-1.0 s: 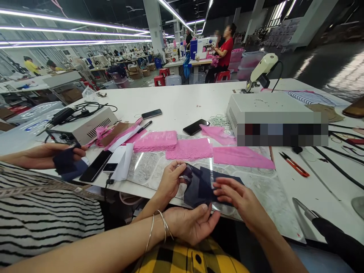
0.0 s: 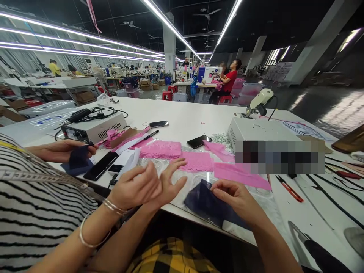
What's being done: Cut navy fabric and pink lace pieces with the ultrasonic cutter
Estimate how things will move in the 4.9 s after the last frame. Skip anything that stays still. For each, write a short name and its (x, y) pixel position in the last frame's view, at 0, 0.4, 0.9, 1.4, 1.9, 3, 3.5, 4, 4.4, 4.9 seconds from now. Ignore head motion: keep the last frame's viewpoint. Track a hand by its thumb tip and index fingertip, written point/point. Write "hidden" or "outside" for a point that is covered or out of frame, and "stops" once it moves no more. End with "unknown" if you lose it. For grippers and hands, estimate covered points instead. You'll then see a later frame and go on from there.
sheer navy fabric piece: (203, 202) (206, 203) (207, 205) (207, 205) (206, 204) (206, 203) (205, 201) (204, 202) (202, 201) (210, 206)
right hand: (211, 189)/(212, 192) (211, 182)/(207, 185) (209, 195)/(209, 199) (210, 192)/(212, 199) (210, 189)/(212, 196) (210, 188)/(213, 195) (210, 187)/(213, 193) (211, 185)/(213, 191) (209, 182)/(212, 188) (217, 182)/(220, 190)

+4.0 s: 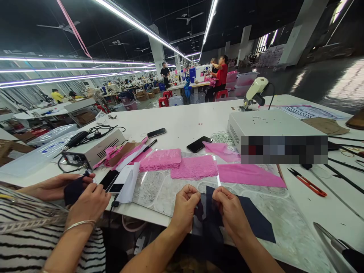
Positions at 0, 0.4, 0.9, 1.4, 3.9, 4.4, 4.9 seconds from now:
sheer navy fabric piece: (210, 217) (207, 217) (218, 222) (225, 212) (235, 208) (237, 211) (235, 212)
left hand: (203, 194)/(196, 196) (203, 191)/(195, 192) (208, 192)/(204, 192) (234, 185)/(228, 184) unknown
right hand: (215, 195)/(218, 201) (212, 193)/(217, 199) (221, 192)/(225, 200) (235, 181)/(241, 191) (262, 210)/(263, 212) (264, 221)/(260, 223) (265, 220)/(262, 223)

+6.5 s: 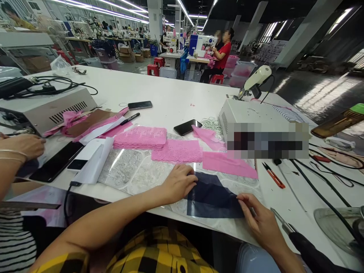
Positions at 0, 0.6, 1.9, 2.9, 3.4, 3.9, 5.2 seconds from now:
sheer navy fabric piece: (212, 193) (209, 192) (204, 189) (205, 188) (205, 189) (204, 191) (204, 193)
left hand: (195, 186)/(197, 183) (193, 177)/(195, 178) (228, 189)/(228, 189) (227, 184)/(226, 184) stops
right hand: (241, 202)/(238, 201) (243, 195)/(239, 195) (231, 191)/(230, 195) (233, 193)/(234, 202) stops

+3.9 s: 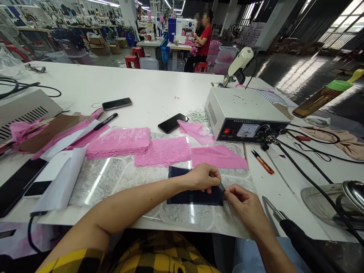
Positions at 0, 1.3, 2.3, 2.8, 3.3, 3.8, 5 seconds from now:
left hand: (219, 183)/(220, 183) (217, 181)/(218, 182) (165, 200)/(173, 196) (173, 194)/(176, 188) (175, 176)/(176, 172) (172, 175)/(174, 169) (175, 172)/(176, 174)
right hand: (225, 190)/(226, 198) (224, 191)/(227, 199) (223, 196)/(226, 197) (223, 196)/(226, 198) (222, 196)/(225, 199) (223, 196)/(226, 198) (225, 198)/(226, 198)

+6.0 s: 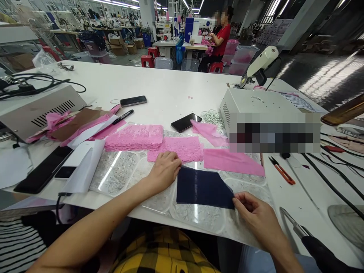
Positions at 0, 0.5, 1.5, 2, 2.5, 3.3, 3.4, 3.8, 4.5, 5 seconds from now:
left hand: (179, 168)/(181, 169) (229, 191)/(242, 191) (225, 187)/(228, 189) (225, 185)/(228, 188) (224, 185)/(228, 189) (224, 186)/(226, 188) (224, 186)/(226, 187) (221, 184)/(221, 183) (217, 176)/(215, 174) (208, 170)/(205, 166)
right hand: (232, 198)/(232, 202) (233, 198)/(232, 199) (233, 197)/(231, 202) (235, 198)/(235, 207) (234, 199)/(235, 206) (233, 199)/(235, 204) (233, 198)/(235, 202) (231, 195)/(234, 201) (223, 186)/(227, 189) (216, 178)/(221, 177)

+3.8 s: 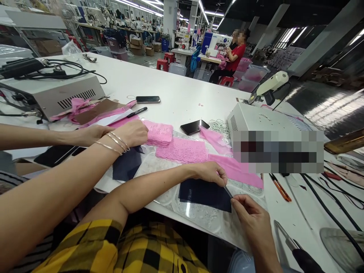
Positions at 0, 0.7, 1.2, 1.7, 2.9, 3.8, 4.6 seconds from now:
sheer navy fabric piece: (205, 194) (205, 191) (203, 186) (200, 186) (206, 185) (187, 170) (209, 188)
left hand: (223, 186)/(223, 186) (221, 178)/(220, 176) (215, 170)/(212, 166) (209, 167)/(206, 164) unknown
right hand: (231, 198)/(233, 205) (226, 187)/(228, 192) (222, 179)/(224, 179) (220, 173)/(222, 173) (217, 173)/(220, 178) (208, 167)/(209, 171) (232, 191)/(235, 196)

